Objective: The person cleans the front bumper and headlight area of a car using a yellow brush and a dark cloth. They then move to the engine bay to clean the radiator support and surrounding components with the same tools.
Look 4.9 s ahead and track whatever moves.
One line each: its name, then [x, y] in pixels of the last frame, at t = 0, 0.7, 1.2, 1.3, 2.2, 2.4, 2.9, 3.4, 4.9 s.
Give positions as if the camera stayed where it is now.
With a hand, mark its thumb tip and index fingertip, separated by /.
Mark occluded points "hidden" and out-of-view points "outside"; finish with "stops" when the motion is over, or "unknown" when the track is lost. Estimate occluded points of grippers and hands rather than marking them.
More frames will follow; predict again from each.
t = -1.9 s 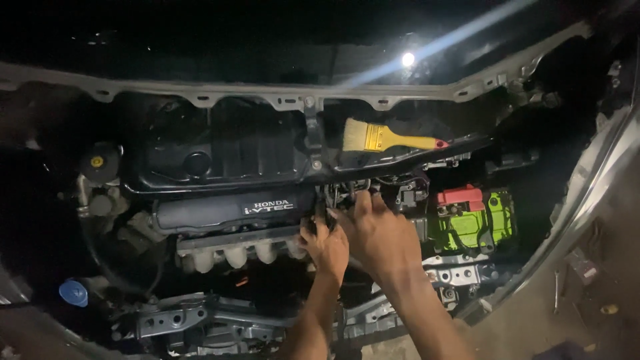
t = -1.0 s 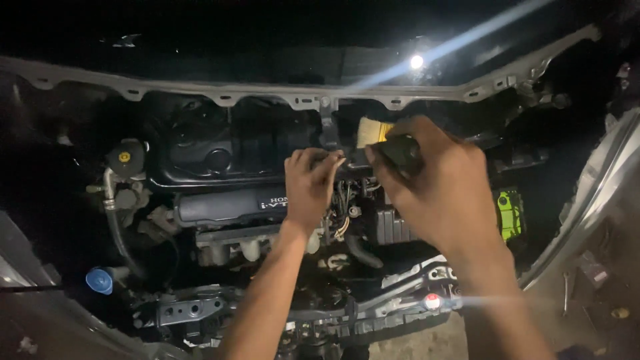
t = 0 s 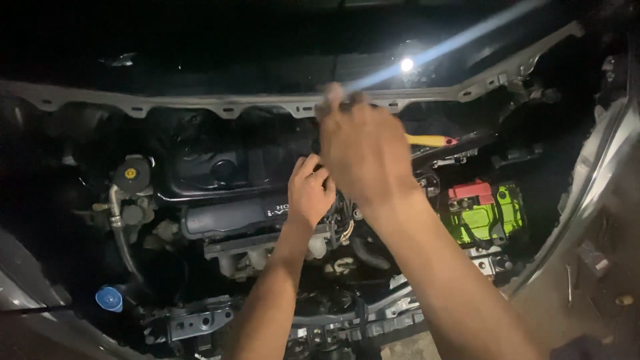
dark-handled screwdriver: [330, 125] [355, 142] [354, 145] [357, 142] [360, 141] [416, 172] [481, 202] [462, 195] [466, 181]
left hand: [325, 176]/[321, 180] [338, 167]/[335, 167] [341, 166]/[335, 167] [341, 165]/[335, 167] [341, 167]/[336, 167] [349, 185]/[349, 172] [416, 195]/[414, 187] [411, 197]/[402, 187] [435, 195]/[430, 188]
right hand: [327, 117]/[331, 96] [361, 136]/[382, 125] [358, 137]/[374, 115] [356, 136]/[381, 119] [366, 143]/[387, 148] [424, 197]/[431, 183] [508, 214]/[498, 191] [491, 202]/[496, 184] [502, 187]/[503, 174]

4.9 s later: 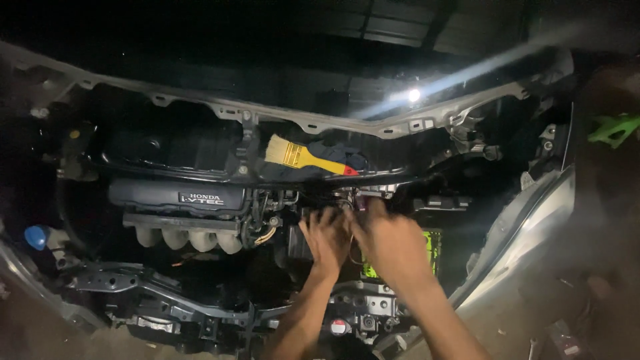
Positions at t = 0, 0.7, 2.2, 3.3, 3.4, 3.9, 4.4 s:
dark-handled screwdriver: [358, 215] [388, 216] [366, 200] [382, 195] [387, 196] [427, 222] [413, 204]
left hand: [346, 224]/[344, 216] [355, 208]/[351, 204] [358, 203]/[351, 194] [361, 205]/[358, 204] [358, 204]/[359, 203] [391, 211]/[390, 214] [389, 211]/[385, 207]
right hand: [350, 224]/[370, 214] [388, 219]/[395, 208] [374, 199]/[389, 183] [388, 196]/[405, 190] [392, 200]/[407, 186] [441, 233]/[449, 228] [426, 217]/[438, 200]

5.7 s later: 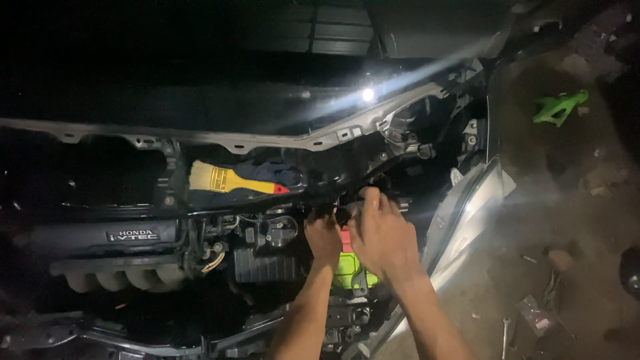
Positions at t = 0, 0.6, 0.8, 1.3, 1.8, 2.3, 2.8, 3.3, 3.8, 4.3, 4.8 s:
dark-handled screwdriver: [354, 205] [435, 168] [417, 126] [406, 124] [391, 116] [401, 124] [407, 122] [403, 121] [405, 120] [403, 126] [393, 127]
left hand: [334, 212]/[335, 219] [377, 186]/[381, 183] [378, 143]/[380, 149] [385, 148]/[383, 161] [378, 162]/[372, 163] [381, 162]/[379, 160] [386, 157]/[380, 160] [385, 161]/[383, 160] [385, 163]/[380, 161] [384, 161]/[381, 161] [376, 159]/[371, 162]
right hand: [351, 218]/[366, 200] [442, 161]/[455, 163] [430, 119]/[443, 117] [410, 112]/[426, 107] [398, 103]/[413, 97] [419, 93]/[434, 114] [423, 97]/[435, 112] [415, 104]/[432, 107] [420, 96]/[435, 107] [418, 104]/[432, 99] [413, 113]/[417, 120]

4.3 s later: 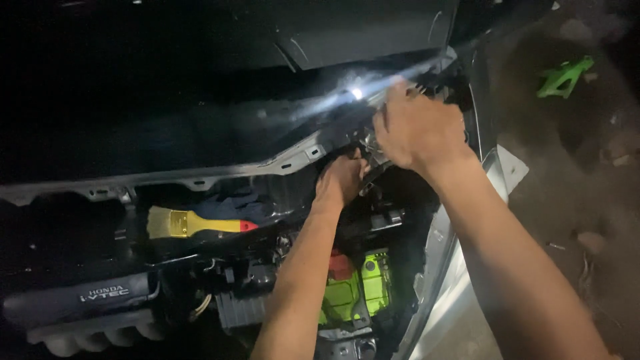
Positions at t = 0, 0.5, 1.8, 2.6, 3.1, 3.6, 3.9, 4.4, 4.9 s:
dark-handled screwdriver: [374, 135] [365, 136] [452, 121] [416, 126] [409, 128] [410, 130] [433, 136] [521, 115] [511, 126]
left hand: [364, 174]/[361, 173] [357, 172]/[353, 175] [405, 159]/[403, 157] [393, 166]/[389, 157] [385, 164]/[377, 158] [404, 171]/[387, 173] [401, 160]/[398, 161] [459, 144]/[458, 137] [464, 141]/[469, 134]
right hand: [378, 112]/[398, 102] [375, 123]/[384, 129] [478, 112]/[479, 106] [455, 111]/[456, 87] [450, 97]/[464, 91] [444, 102]/[446, 90] [463, 127]/[462, 110] [575, 134]/[576, 87] [572, 127]/[572, 108]

